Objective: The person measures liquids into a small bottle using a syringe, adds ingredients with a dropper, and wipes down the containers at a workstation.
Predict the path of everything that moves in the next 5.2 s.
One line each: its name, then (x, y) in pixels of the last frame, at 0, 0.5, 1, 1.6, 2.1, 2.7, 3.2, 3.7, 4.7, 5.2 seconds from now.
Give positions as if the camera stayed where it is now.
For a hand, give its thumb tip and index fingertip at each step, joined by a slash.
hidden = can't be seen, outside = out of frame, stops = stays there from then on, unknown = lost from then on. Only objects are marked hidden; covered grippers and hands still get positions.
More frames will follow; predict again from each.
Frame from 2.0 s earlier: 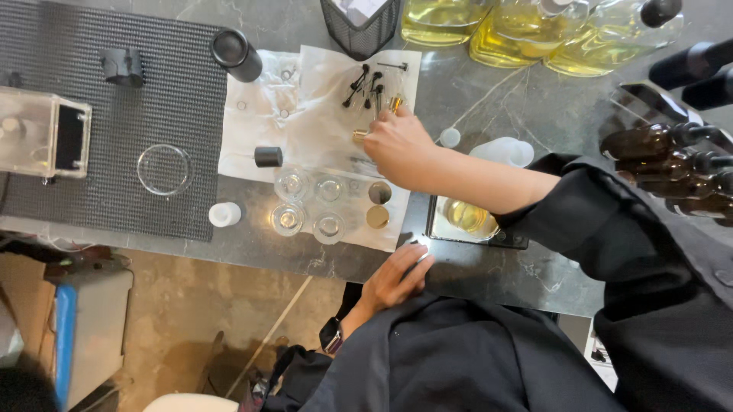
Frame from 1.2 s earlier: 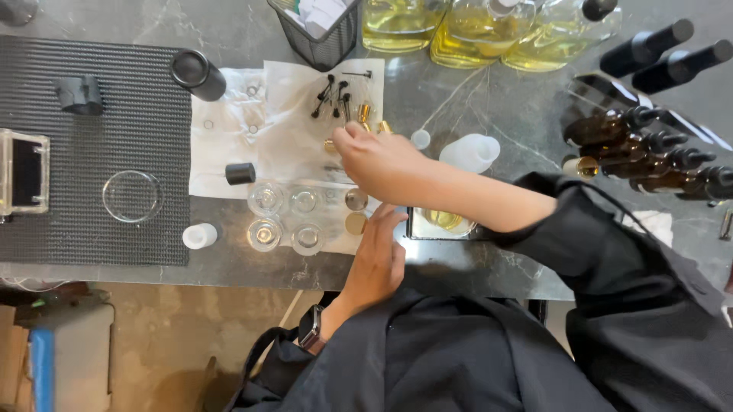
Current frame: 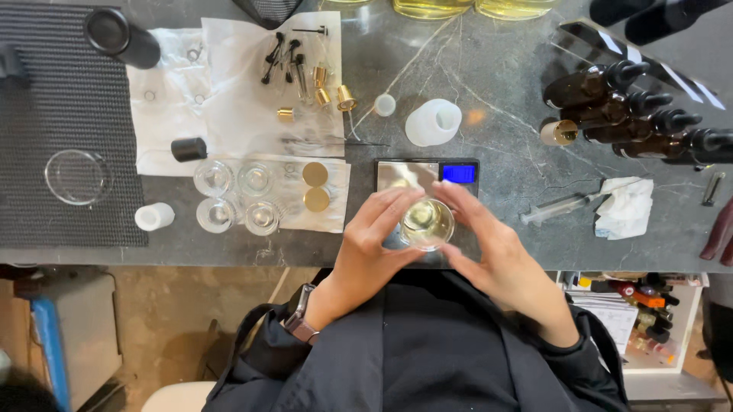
small glass beaker: (426, 223) (292, 336) outside outside outside outside outside outside outside outside
left hand: (436, 242)/(420, 194) (262, 377)/(236, 305) outside outside outside outside outside outside outside outside
right hand: (443, 243)/(443, 184) (306, 331)/(313, 267) outside outside outside (0, 209)/outside outside outside outside outside

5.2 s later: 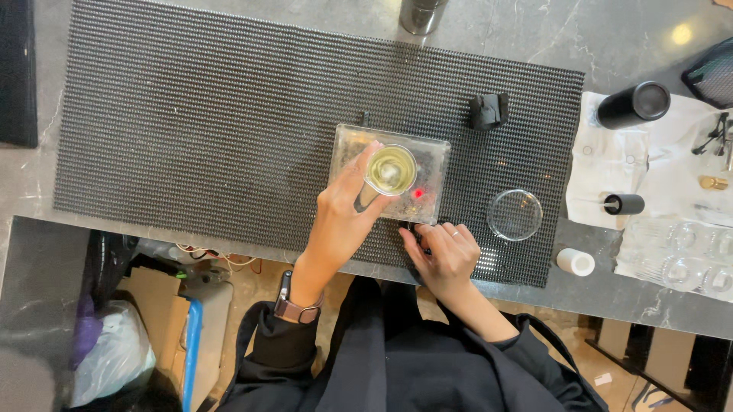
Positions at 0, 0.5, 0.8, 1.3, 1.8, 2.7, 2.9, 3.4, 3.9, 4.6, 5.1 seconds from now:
black bottle: (633, 105) (633, 105) (633, 105) (628, 106) (622, 111) outside outside outside outside outside outside
left hand: (397, 195)/(374, 144) (402, 216)/(352, 187) (472, 310)/(478, 299) (481, 280)/(481, 278) (491, 272)/(475, 259) outside outside outside outside outside outside
right hand: (404, 231)/(415, 230) (467, 225)/(473, 219) (648, 115)/(691, 81) (605, 124)/(641, 85) (605, 128)/(642, 92) outside outside outside outside outside outside

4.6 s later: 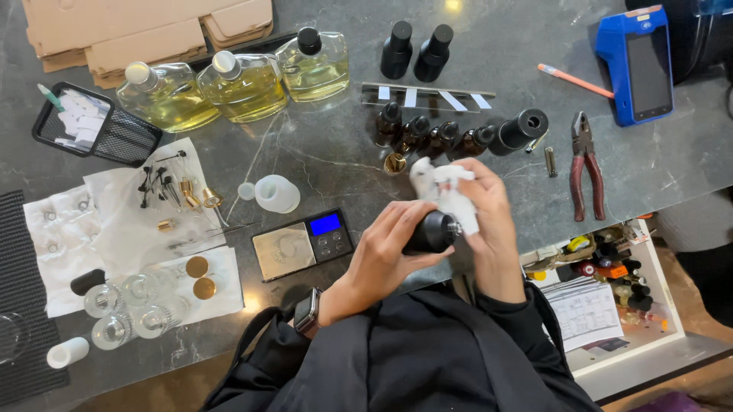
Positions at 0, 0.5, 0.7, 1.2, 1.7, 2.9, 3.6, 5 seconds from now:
black bottle: (433, 231) (412, 220) (418, 227) (413, 223) (348, 238) (282, 249) stops
stained white tissue: (444, 190) (443, 223) (460, 215) (440, 208) (467, 214) (517, 195) (520, 204) (520, 204)
left hand: (446, 247)/(432, 202) (435, 237)/(421, 194) (443, 246)/(427, 201) (433, 245)/(423, 203) (364, 247)/(353, 213) (305, 260)/(276, 233) (281, 323)/(225, 252) (350, 336)/(337, 290)
right hand: (453, 180)/(453, 171) (438, 212)/(431, 199) (458, 198)/(456, 185) (448, 203)/(444, 212) (483, 203)/(478, 191) (498, 219)/(492, 206) (411, 260)/(390, 217) (419, 321)/(358, 283)

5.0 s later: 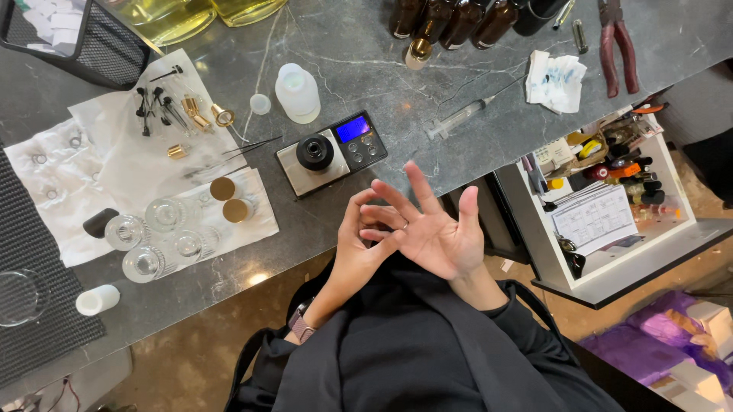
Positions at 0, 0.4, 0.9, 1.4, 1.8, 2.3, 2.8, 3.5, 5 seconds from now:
left hand: (401, 232)/(379, 190) (402, 238)/(378, 201) (349, 215)/(324, 200) (345, 218)/(331, 205) (342, 217)/(330, 203) (337, 246)/(326, 228) (161, 339)/(154, 329) outside outside
right hand: (480, 190)/(410, 162) (468, 199)/(398, 175) (373, 210)/(362, 186) (369, 211)/(358, 190) (366, 202)/(356, 188) (336, 252)/(325, 239) (166, 340)/(159, 322) outside outside

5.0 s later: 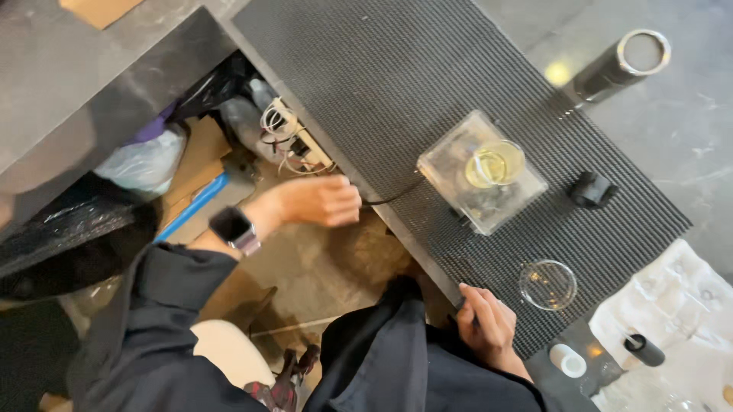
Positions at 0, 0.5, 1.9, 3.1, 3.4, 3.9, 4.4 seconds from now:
small glass beaker: (495, 165) (495, 165) (489, 160) outside outside outside outside
small white magnetic stir bar: (486, 168) (486, 168) (484, 165) hidden hidden outside hidden
left hand: (359, 211)/(345, 211) (358, 193)/(345, 190) (493, 192)/(496, 145) outside outside outside outside
right hand: (472, 301)/(464, 286) (476, 296)/(468, 286) (484, 267)/(480, 249) outside outside outside outside

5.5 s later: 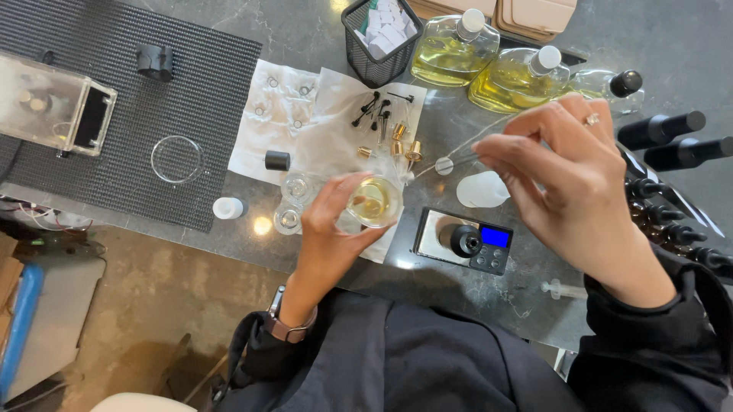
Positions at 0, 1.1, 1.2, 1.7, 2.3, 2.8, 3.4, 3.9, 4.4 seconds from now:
small glass beaker: (373, 201) (342, 211) (353, 213) (455, 221) (581, 239) (555, 265) (507, 293) (496, 295) (495, 295)
black bottle: (464, 240) (464, 240) (464, 240) (464, 240) (464, 240) (462, 241) (456, 288) stops
black tweezers: (458, 150) (398, 178) (399, 178) (408, 185) (418, 193) stops
left hand: (394, 221)/(370, 176) (371, 222)/(338, 179) (383, 226)/(351, 183) (471, 243)/(456, 191) (518, 280)/(528, 201) (468, 260)/(474, 222) (461, 303)/(468, 270) stops
right hand: (491, 147)/(479, 148) (429, 186)/(425, 190) (431, 193)/(427, 191) (460, 261)/(474, 190) (552, 256)/(601, 214) (531, 274)/(572, 241) (491, 305)/(521, 275) (487, 299)/(505, 275) (494, 296)/(498, 276)

